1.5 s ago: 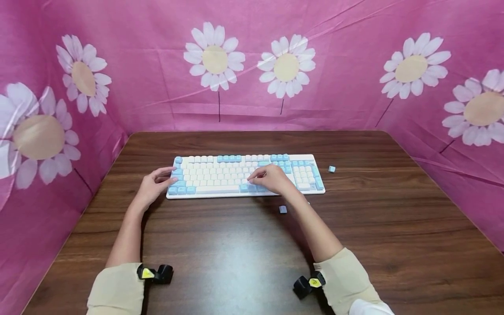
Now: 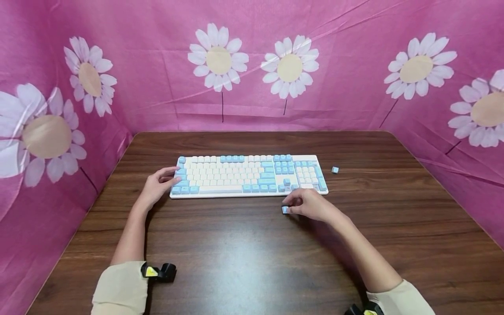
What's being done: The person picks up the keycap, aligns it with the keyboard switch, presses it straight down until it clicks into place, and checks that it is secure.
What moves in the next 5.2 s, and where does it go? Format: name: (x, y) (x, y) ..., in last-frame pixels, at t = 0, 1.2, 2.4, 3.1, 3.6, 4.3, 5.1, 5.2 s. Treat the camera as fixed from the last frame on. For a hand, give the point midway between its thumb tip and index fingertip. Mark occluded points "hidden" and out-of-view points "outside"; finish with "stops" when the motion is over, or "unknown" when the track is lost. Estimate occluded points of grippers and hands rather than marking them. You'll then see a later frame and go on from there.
light blue keycap: (285, 210) (285, 206) (290, 184) stops
right hand: (290, 210) (289, 209) (295, 185) stops

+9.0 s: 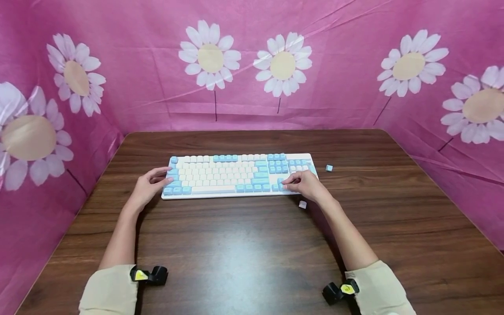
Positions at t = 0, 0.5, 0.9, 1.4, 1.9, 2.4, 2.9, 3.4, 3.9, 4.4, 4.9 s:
right hand: (289, 187) (289, 187) (289, 189) (289, 188) (290, 187) (297, 180) (308, 183) (313, 192) (311, 196) (310, 202) (308, 206)

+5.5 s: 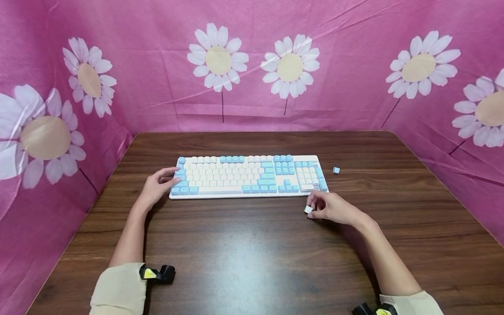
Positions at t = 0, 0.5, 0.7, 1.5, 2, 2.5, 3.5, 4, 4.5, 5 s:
white keycap: (308, 209) (308, 208) (308, 207) (309, 203) (311, 199) (314, 195) (318, 186) stops
right hand: (314, 214) (314, 213) (315, 212) (316, 206) (318, 201) (321, 197) (326, 188) stops

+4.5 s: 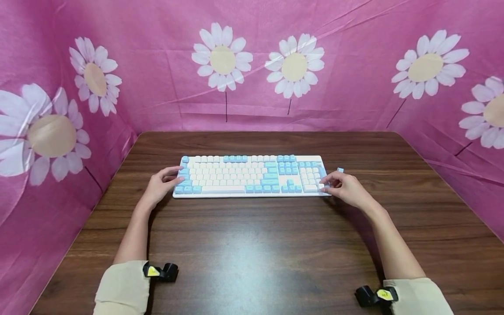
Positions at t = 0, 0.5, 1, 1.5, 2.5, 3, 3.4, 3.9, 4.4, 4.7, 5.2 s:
right hand: (329, 188) (328, 188) (328, 188) (329, 186) (328, 187) (329, 188) (329, 186) (330, 187) (330, 188) (333, 186) (350, 170)

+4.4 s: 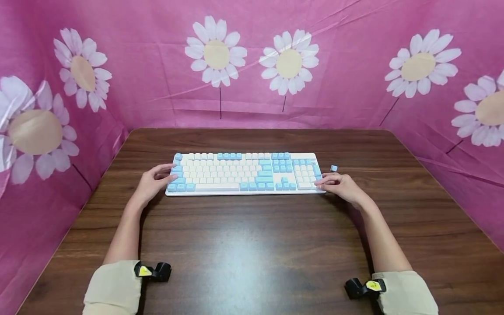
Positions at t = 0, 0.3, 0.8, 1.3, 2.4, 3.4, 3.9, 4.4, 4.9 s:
light blue keycap: (334, 168) (334, 168) (334, 168) (334, 168) (334, 168) (330, 165) (326, 162) (318, 159) (315, 160)
right hand: (324, 186) (327, 183) (344, 168) (340, 164) (342, 168) (338, 166) (332, 162) (324, 159) (321, 160)

